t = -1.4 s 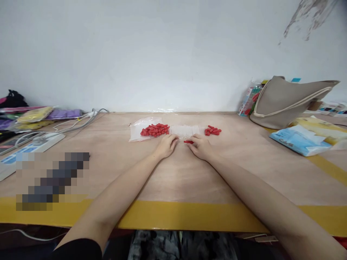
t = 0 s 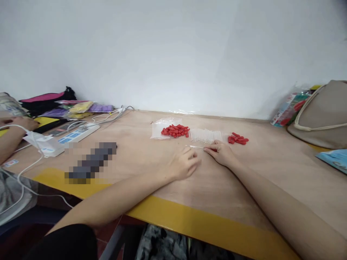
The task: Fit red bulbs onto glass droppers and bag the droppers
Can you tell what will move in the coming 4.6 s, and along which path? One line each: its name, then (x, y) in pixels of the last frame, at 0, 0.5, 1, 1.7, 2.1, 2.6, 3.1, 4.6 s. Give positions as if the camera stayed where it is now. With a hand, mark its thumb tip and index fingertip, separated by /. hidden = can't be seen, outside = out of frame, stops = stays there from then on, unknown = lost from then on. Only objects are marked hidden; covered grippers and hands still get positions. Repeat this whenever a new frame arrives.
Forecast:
red rubber bulb: (210, 149) (212, 149) (212, 148) (214, 139) (214, 138) (214, 138) (213, 142) (211, 142)
clear glass dropper tube: (197, 147) (197, 147) (200, 146) (204, 140) (204, 139) (205, 140) (204, 142) (203, 142)
left hand: (197, 163)/(200, 161) (95, 178)/(88, 173) (200, 149)/(201, 142) (201, 139)/(201, 139) (202, 139)/(202, 139) (203, 139)/(202, 141) (202, 141)/(202, 145) (204, 142)/(205, 142)
right hand: (206, 148)/(203, 149) (206, 149)/(204, 148) (207, 147)/(204, 148) (211, 140)/(208, 140) (212, 140)/(209, 140) (211, 140)/(209, 140) (210, 143)/(208, 144) (206, 144)/(206, 144)

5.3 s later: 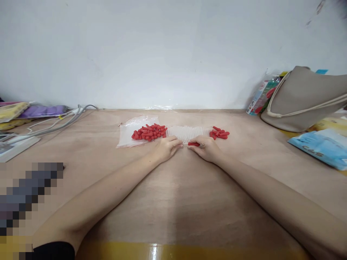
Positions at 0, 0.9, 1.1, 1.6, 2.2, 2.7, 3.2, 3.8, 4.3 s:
red rubber bulb: (194, 144) (213, 117) (207, 121) (210, 128) stops
clear glass dropper tube: (183, 144) (212, 132) (206, 133) (208, 139) (208, 139) (208, 139) (208, 139) (208, 139) hidden
red rubber bulb: hidden hidden hidden (217, 128) (216, 127) (195, 142) (195, 146) (199, 150) (200, 149)
clear glass dropper tube: hidden hidden hidden hidden hidden hidden (167, 138) (180, 150) (187, 147)
left hand: (182, 145)/(183, 145) (176, 140)/(177, 137) (177, 141)/(177, 138) (179, 141)/(172, 136) (176, 139)/(170, 136) (174, 140)/(165, 140) (165, 135)/(162, 141) (170, 152)/(166, 156) (185, 148)/(183, 148)
right hand: (190, 146)/(188, 146) (208, 116)/(209, 118) (202, 122)/(204, 123) (213, 131)/(214, 131) (218, 125)/(220, 129) (198, 146)/(193, 137) (200, 149)/(192, 147) (203, 153)/(196, 150) (196, 149)/(194, 150)

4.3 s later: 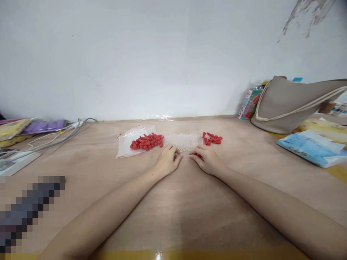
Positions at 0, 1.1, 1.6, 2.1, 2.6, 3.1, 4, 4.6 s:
red rubber bulb: (195, 155) (192, 154) (192, 158) (192, 155) (190, 154) (189, 157) (202, 129) (202, 132)
clear glass dropper tube: (184, 154) (183, 154) (183, 158) (182, 155) (182, 155) (181, 157) (203, 142) (206, 143)
left hand: (182, 156)/(180, 155) (180, 156)/(183, 156) (179, 159)/(181, 162) (180, 157)/(182, 154) (178, 155)/(180, 156) (179, 158)/(181, 159) (179, 158)/(180, 158) (180, 148)/(177, 146)
right hand: (192, 155)/(190, 156) (192, 155)/(190, 155) (190, 160)/(190, 161) (189, 156)/(188, 156) (187, 155)/(186, 156) (186, 159)/(185, 160) (197, 130)/(200, 130) (214, 142)/(211, 141)

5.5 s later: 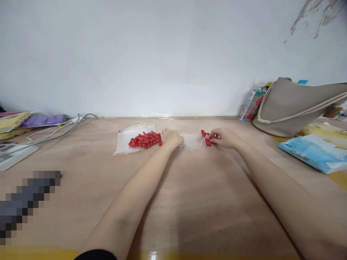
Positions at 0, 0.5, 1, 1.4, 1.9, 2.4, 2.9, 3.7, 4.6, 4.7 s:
red rubber bulb: (212, 136) (199, 139) (188, 155) (188, 155) (189, 155) (188, 156) (189, 155) (186, 157) (200, 128) (200, 127)
clear glass dropper tube: hidden (176, 145) (179, 154) (180, 155) (181, 155) (180, 155) (180, 156) (179, 157) (200, 140) (199, 140)
left hand: (180, 138)/(175, 137) (172, 147)/(172, 146) (174, 156)/(177, 154) (174, 157)/(179, 156) (174, 157)/(180, 156) (174, 157)/(180, 156) (175, 158)/(179, 156) (176, 159)/(181, 157) (172, 154)/(173, 149) (172, 154)/(173, 149)
right hand: (212, 139)/(210, 140) (198, 141)/(195, 135) (189, 156)/(183, 155) (187, 157)/(184, 157) (188, 157)/(185, 158) (186, 157)/(187, 159) (187, 157)/(185, 157) (182, 159)/(181, 158) (196, 133)/(198, 130) (197, 132)/(200, 129)

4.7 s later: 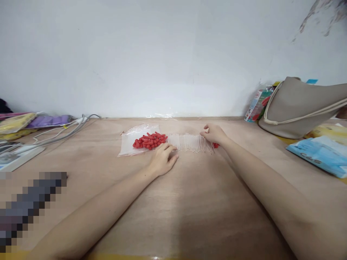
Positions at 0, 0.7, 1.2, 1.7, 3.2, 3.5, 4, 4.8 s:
red rubber bulb: (206, 128) (202, 136) stops
red rubber bulb: hidden (222, 138) (222, 137) (218, 127) (191, 156) (191, 157) (193, 155) (192, 159)
clear glass dropper tube: hidden hidden hidden (179, 148) (184, 156) (183, 157) (183, 156) (184, 160)
left hand: (177, 155)/(178, 150) (188, 139)/(182, 140) (186, 140)/(181, 140) (179, 146)/(179, 148) (176, 159)/(184, 156) (177, 159)/(184, 157) (179, 157)/(181, 154) (182, 161)/(183, 159)
right hand: (202, 132)/(204, 129) (222, 143)/(217, 143) (223, 141)/(221, 141) (216, 129)/(215, 128) (190, 158)/(186, 158) (191, 159)/(187, 159) (190, 157)/(188, 155) (188, 161)/(188, 161)

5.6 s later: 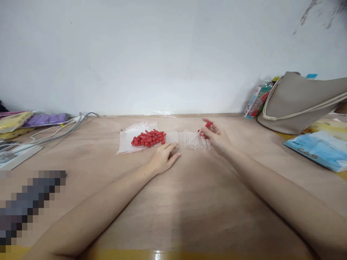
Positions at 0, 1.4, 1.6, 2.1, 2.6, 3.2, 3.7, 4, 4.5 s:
red rubber bulb: (208, 125) (216, 132) stops
clear glass dropper tube: (196, 136) (215, 143) stops
red rubber bulb: hidden (220, 136) (219, 131) (206, 128) (191, 151) (192, 152) stops
clear glass dropper tube: hidden hidden hidden (187, 131) (180, 150) (182, 152) (184, 153) stops
left hand: (180, 155)/(180, 146) (185, 139)/(181, 138) (188, 136)/(182, 137) (184, 136)/(181, 136) (170, 153)/(176, 150) (171, 154)/(180, 151) (172, 156)/(182, 153) (173, 157)/(183, 154) (176, 158)/(178, 154)
right hand: (202, 128)/(204, 123) (219, 138)/(220, 139) (219, 136)/(219, 136) (203, 131)/(202, 129) (192, 154)/(186, 150) (191, 154)/(186, 152) (192, 155)/(188, 155) (190, 158)/(187, 158) (189, 156)/(187, 156)

